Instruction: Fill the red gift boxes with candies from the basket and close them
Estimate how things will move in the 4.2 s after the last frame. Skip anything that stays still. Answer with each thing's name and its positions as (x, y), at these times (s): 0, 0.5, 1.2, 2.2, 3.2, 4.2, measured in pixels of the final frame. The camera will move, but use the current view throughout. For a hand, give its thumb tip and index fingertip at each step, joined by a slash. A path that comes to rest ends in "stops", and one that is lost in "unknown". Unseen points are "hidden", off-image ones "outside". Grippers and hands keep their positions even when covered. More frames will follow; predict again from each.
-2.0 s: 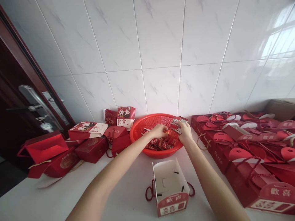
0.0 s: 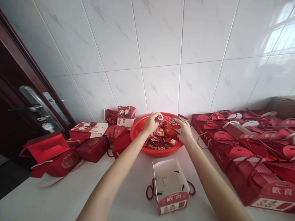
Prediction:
bunch of red and white candy packets: (178, 124) (177, 119) (189, 144) (173, 149) (166, 153) (163, 174)
small patterned wrapped candy: (159, 118) (157, 124) (167, 168) hidden hidden hidden
left hand: (156, 122)/(162, 120) (156, 127)/(162, 120) (168, 168)/(175, 149) (156, 158)/(163, 154) (155, 159)/(162, 159) (155, 159)/(163, 156)
right hand: (173, 119)/(175, 119) (169, 117)/(168, 116) (177, 150)/(171, 140) (167, 154)/(162, 149) (165, 152)/(162, 145) (171, 152)/(165, 155)

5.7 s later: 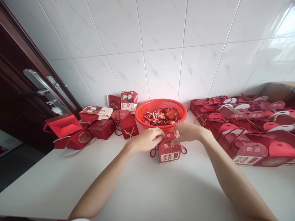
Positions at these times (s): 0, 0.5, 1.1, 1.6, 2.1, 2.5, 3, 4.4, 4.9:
red gift box with white label: (169, 148) (169, 148) (168, 148) (167, 146) (169, 146) (169, 146) (169, 146) (172, 142) (171, 143)
left hand: (163, 137)/(165, 140) (167, 144)/(164, 138) (168, 145)/(165, 138) (163, 130)/(164, 121) (156, 145)/(152, 148) (151, 144)/(149, 146) (164, 133)/(166, 133) (167, 137)/(165, 131) (165, 138)/(165, 137)
right hand: (171, 143)/(178, 138) (175, 142)/(182, 140) (176, 127)/(176, 123) (172, 124)/(169, 125) (169, 127)/(169, 128) (172, 142)/(164, 132) (169, 144)/(165, 138) (171, 128)/(164, 125) (167, 129)/(163, 123)

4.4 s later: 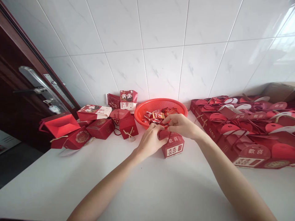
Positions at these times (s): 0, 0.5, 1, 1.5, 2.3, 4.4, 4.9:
red gift box with white label: (172, 144) (171, 144) (176, 146) (173, 149) (200, 132) hidden hidden
red gift box with gold emblem and red cords: (61, 126) (61, 126) (61, 126) (61, 126) (61, 126) (61, 126) (71, 119)
left hand: (166, 138)/(165, 131) (164, 139)/(164, 138) (169, 139)/(167, 141) (172, 143)/(170, 141) (169, 129)/(163, 136) (143, 116)/(144, 116) unknown
right hand: (170, 129)/(164, 126) (166, 130)/(162, 124) (167, 128)/(163, 120) (169, 137)/(164, 134) (211, 106)/(208, 103) (162, 171)/(159, 174) (167, 176)/(162, 179)

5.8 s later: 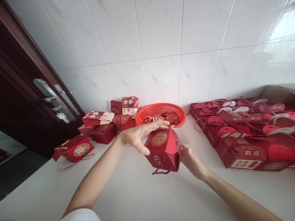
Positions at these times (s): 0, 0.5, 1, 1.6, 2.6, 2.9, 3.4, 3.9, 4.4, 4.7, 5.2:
red gift box with gold emblem and red cords: (163, 149) (170, 152) (167, 150) (171, 158) (173, 156) (166, 151) stops
red candy packet with round white emblem: hidden hidden hidden hidden hidden hidden hidden hidden (162, 117) (164, 115) (170, 109)
left hand: (149, 154)/(169, 124) (169, 161)/(176, 140) (170, 143)/(164, 145) (161, 163)/(166, 139) (163, 161)/(170, 139) (157, 155)/(163, 137) (152, 131)/(151, 129) unknown
right hand: (186, 147)/(170, 149) (177, 147)/(174, 141) (185, 146)/(181, 137) (179, 148)/(175, 150) (185, 167)/(180, 134) (174, 157)/(173, 133) (178, 131)/(176, 129) (165, 118)/(165, 119) (166, 114)/(166, 114) (163, 117)/(165, 113) (169, 109)/(174, 111)

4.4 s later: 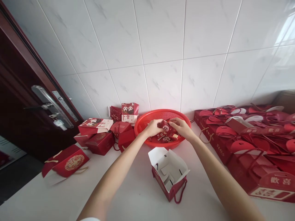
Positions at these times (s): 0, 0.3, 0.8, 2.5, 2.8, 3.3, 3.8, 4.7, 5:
red candy packet with round white emblem: (165, 126) (167, 125) (173, 118) (174, 120) (173, 120) (172, 120) (173, 120) stops
left hand: (165, 130)/(166, 127) (167, 128)/(168, 122) (163, 120)/(164, 124) unknown
right hand: (168, 123)/(168, 123) (166, 127)/(167, 122) (172, 119)/(177, 120) (172, 122)/(172, 120) stops

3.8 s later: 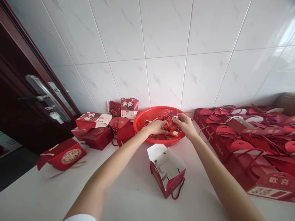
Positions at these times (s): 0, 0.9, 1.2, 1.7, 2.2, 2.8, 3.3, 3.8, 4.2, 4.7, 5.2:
red candy packet with round white emblem: (174, 117) (175, 117) (175, 117) (177, 119) (172, 120) (170, 120) (174, 121) (172, 123) (173, 123) (173, 124) (157, 111)
left hand: (168, 134)/(167, 128) (164, 142)/(169, 141) (161, 142)/(163, 143) (166, 125)/(161, 129) (165, 119)/(166, 123) (169, 116)/(162, 123) (171, 131)/(169, 133) (172, 129)/(169, 131) (170, 130)/(167, 133) (171, 130)/(164, 132) (161, 111)/(158, 120)
right hand: (172, 119)/(174, 117) (172, 119)/(174, 118) (173, 119)/(174, 117) (172, 119)/(173, 119) (171, 120)/(174, 118) (172, 126)/(172, 118) (177, 117)/(178, 117) stops

